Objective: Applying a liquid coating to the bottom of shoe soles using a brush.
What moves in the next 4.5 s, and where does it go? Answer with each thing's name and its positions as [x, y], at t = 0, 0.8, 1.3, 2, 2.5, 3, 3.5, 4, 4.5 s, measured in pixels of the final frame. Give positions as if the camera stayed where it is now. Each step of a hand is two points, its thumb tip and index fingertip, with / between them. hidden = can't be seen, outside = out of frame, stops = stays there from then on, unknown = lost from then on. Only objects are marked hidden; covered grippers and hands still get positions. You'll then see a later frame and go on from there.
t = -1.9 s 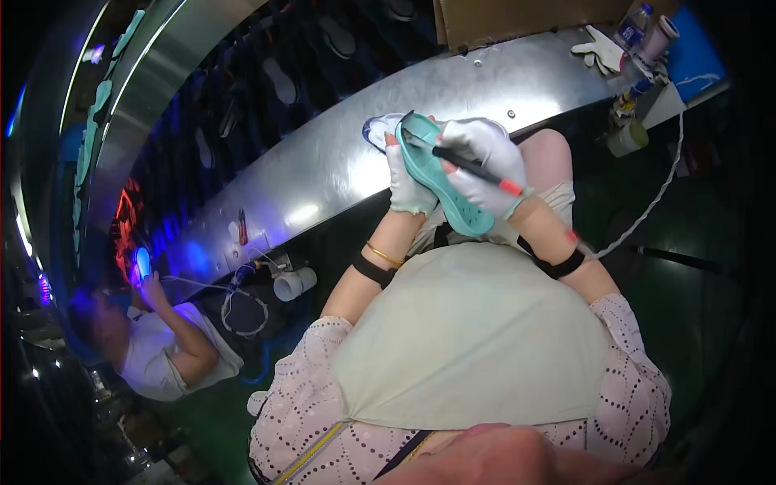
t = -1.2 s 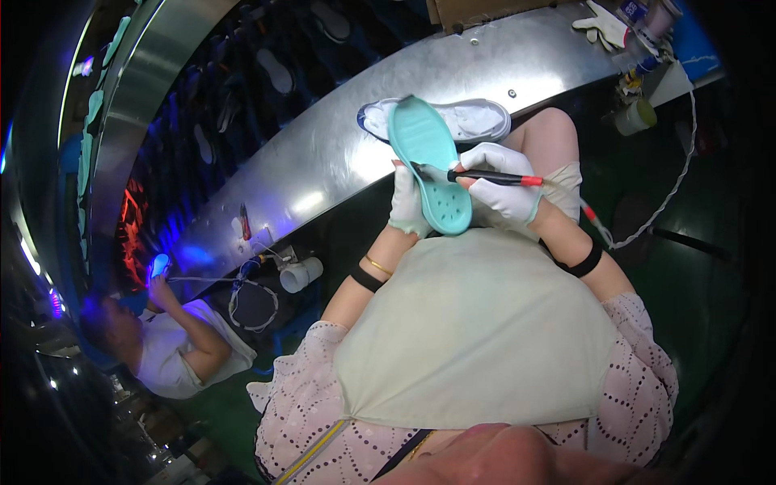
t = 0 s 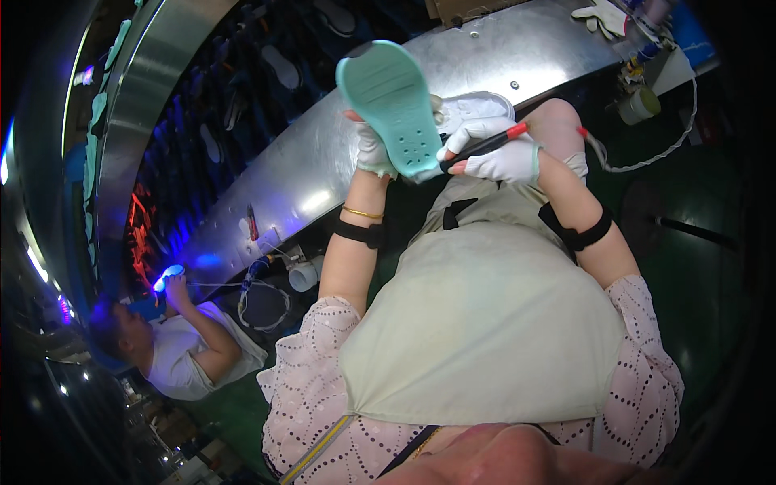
turquoise shoe sole: [394, 109] [428, 109] [428, 116] [366, 120] [435, 143] [427, 137] [397, 125] [401, 101] [390, 92]
black and red brush with feed tube: [475, 150] [477, 153] [487, 123] [488, 110] [493, 96] [473, 131] [469, 159] [476, 136] [457, 172]
left hand: [333, 114]/[419, 82] [403, 78]/[439, 94] [406, 79]/[431, 99] [299, 101]/[370, 82] [385, 120]/[448, 107] [380, 117]/[422, 105] [347, 121]/[401, 94] [352, 125]/[401, 92] [344, 115]/[396, 84]
right hand: [455, 170]/[450, 159] [459, 167]/[462, 162] [471, 140]/[471, 134] [494, 96]/[476, 93] [469, 94]/[471, 85] [446, 134]/[445, 122] [445, 169]/[442, 161] [452, 137]/[451, 135] [433, 178]/[435, 168]

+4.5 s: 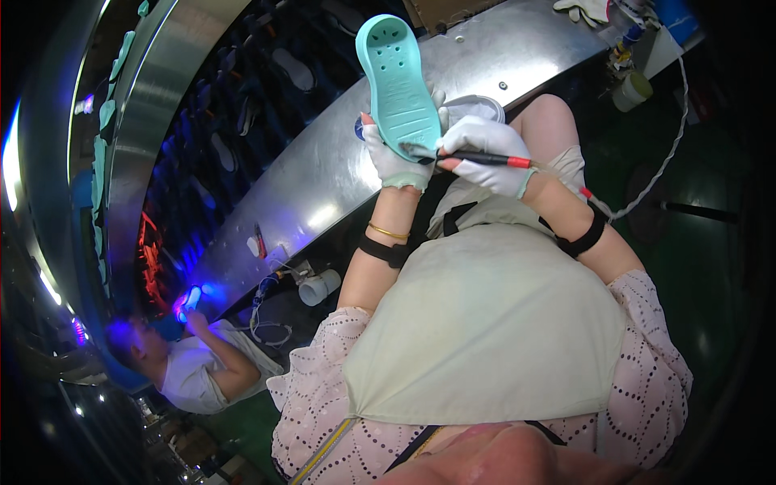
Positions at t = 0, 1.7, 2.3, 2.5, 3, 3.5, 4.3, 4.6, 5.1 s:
turquoise shoe sole: [399, 89] [415, 98] [410, 104] [415, 103] [393, 104] [299, 68] outside stops
turquoise shoe sole: hidden hidden hidden hidden hidden hidden [88, 165] [90, 161] [174, 197]
black and red brush with feed tube: [470, 156] [463, 140] [467, 112] [459, 118] [460, 124] [477, 117] [478, 115] [472, 120] [465, 116]
left hand: [358, 114]/[404, 81] [369, 100]/[411, 94] [366, 122]/[407, 104] [375, 119]/[412, 100] [338, 122]/[391, 99] [233, 87]/[307, 50] [110, 96]/[95, 90] [98, 127]/[97, 123] [78, 215]/[81, 220]
right hand: [448, 165]/[449, 154] [437, 150]/[437, 144] [447, 110]/[441, 109] [434, 116]/[432, 108] [440, 119]/[436, 118] [460, 127]/[456, 110] [466, 128]/[467, 113] [455, 128]/[453, 113] [445, 120]/[445, 105]

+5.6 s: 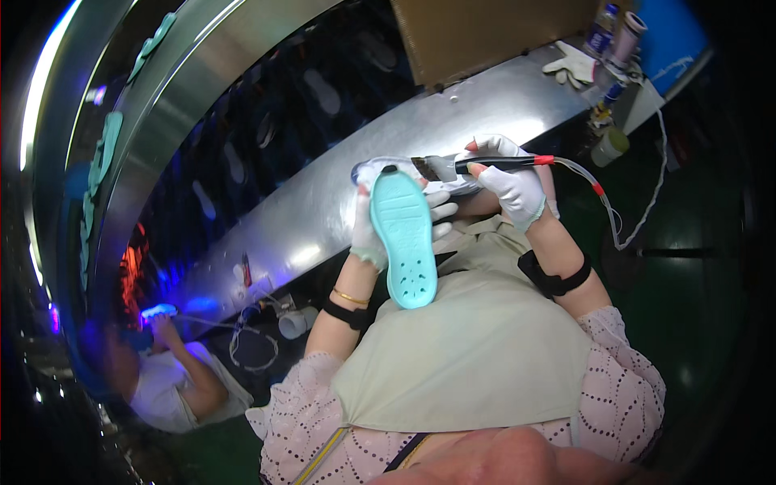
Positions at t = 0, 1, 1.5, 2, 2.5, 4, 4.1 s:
turquoise shoe sole: [405, 238] [416, 218] [417, 213] [375, 180] [401, 175] [354, 156] [353, 164]
black and red brush with feed tube: [487, 162] [453, 204] [469, 224] [465, 205] [463, 213] [466, 175] [469, 171]
left hand: [359, 181]/[431, 178] [362, 176]/[416, 162] [381, 210]/[431, 197] [331, 201]/[400, 158] [357, 177]/[428, 153] [321, 175]/[356, 130] [301, 177]/[347, 132]
right hand: [473, 170]/[471, 146] [437, 210]/[434, 201] [454, 230]/[448, 224] [445, 213]/[443, 206] [446, 228]/[441, 215] [463, 171]/[447, 176] [473, 163]/[456, 166]

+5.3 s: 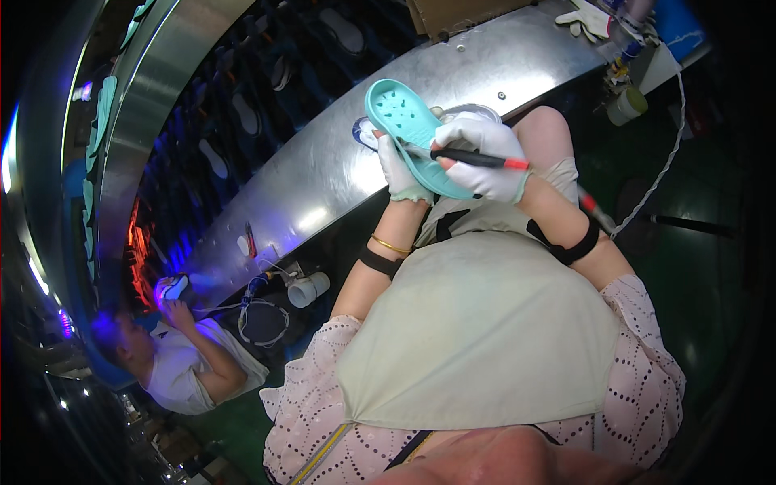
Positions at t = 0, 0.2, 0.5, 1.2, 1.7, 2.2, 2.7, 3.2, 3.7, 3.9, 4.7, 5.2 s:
turquoise shoe sole: [418, 136] [406, 131] [399, 128] [401, 96] [405, 90] [440, 112] [430, 135] [411, 108] [409, 111] [412, 111] [380, 101] outside
black and red brush with feed tube: [470, 158] [467, 174] [469, 172] [474, 155] [472, 167] [464, 158] [482, 141] [467, 161] [471, 115] [464, 117] [464, 118] [488, 119]
left hand: [376, 126]/[415, 105] [365, 124]/[409, 102] [349, 124]/[393, 99] [355, 120]/[401, 85] [356, 102]/[411, 80] [393, 98]/[417, 103] [407, 102]/[425, 120] [369, 114]/[420, 97] [368, 127]/[413, 103] [371, 124]/[413, 102] [329, 116]/[382, 99] [111, 1]/outside
right hand: [444, 159]/[440, 143] [448, 170]/[441, 162] [449, 176]/[445, 168] [446, 162]/[450, 153] [447, 177]/[446, 168] [446, 180]/[441, 164] [477, 164]/[463, 151] [438, 167]/[440, 165] [446, 111]/[443, 111] [442, 104]/[439, 104] [444, 121]/[442, 105] [467, 128]/[472, 109]

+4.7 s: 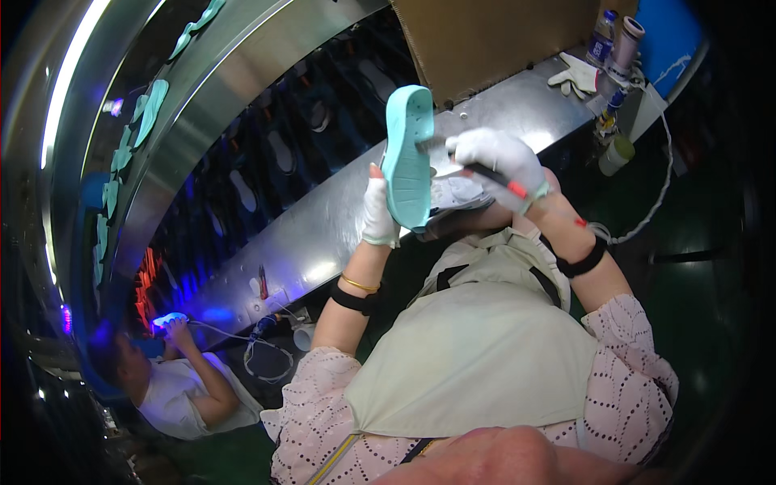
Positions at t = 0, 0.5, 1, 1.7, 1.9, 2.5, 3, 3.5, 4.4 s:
turquoise shoe sole: [409, 158] [238, 7] outside outside outside hidden hidden hidden hidden
turquoise shoe sole: hidden hidden hidden [152, 119] [138, 146] [420, 251] [448, 222] [427, 235] [396, 201]
black and red brush with feed tube: [481, 170] [500, 170] [496, 175] [462, 189] [474, 188] [503, 178] [462, 182] [456, 227] [468, 244]
left hand: [371, 165]/[414, 154] [190, 20]/[227, 1] [155, 103]/[145, 90] [138, 140]/[137, 147] [148, 154]/[159, 165] [363, 206]/[418, 190] [404, 202]/[420, 177] [381, 210]/[409, 187] [359, 216]/[420, 179]
right hand: [466, 173]/[464, 159] [484, 178]/[488, 162] [479, 185]/[474, 166] [449, 201]/[444, 186] [451, 196]/[446, 181] [486, 183]/[484, 171] [441, 189]/[439, 174] [439, 232]/[434, 220] [450, 250]/[448, 238]

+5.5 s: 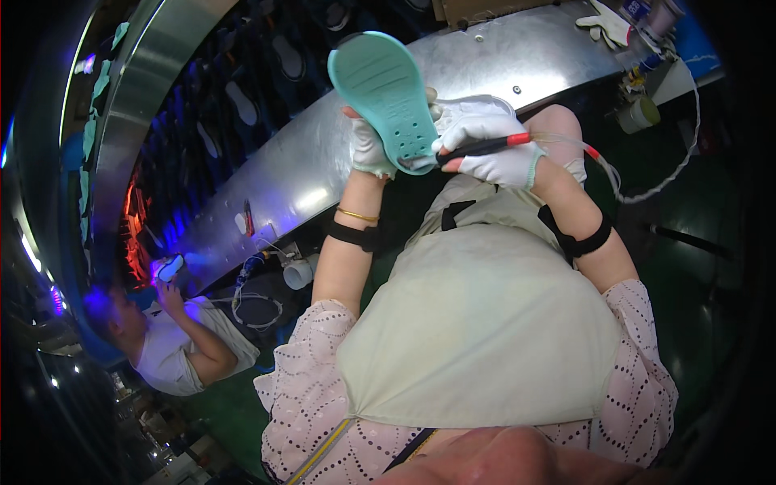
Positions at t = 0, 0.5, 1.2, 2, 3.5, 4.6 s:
turquoise shoe sole: [388, 103] [426, 106] [417, 104] [428, 137] [406, 109] [418, 78]
black and red brush with feed tube: [473, 149] [472, 151] [489, 129] [506, 108] [494, 126] [489, 141]
left hand: [338, 113]/[417, 81] [393, 84]/[438, 91] [393, 77]/[421, 91] [391, 119]/[435, 101] [350, 109]/[398, 76] [364, 82]/[429, 66]
right hand: [449, 164]/[446, 151] [454, 167]/[452, 159] [465, 142]/[465, 136] [492, 114]/[487, 100] [469, 126]/[467, 123] [461, 142]/[459, 139]

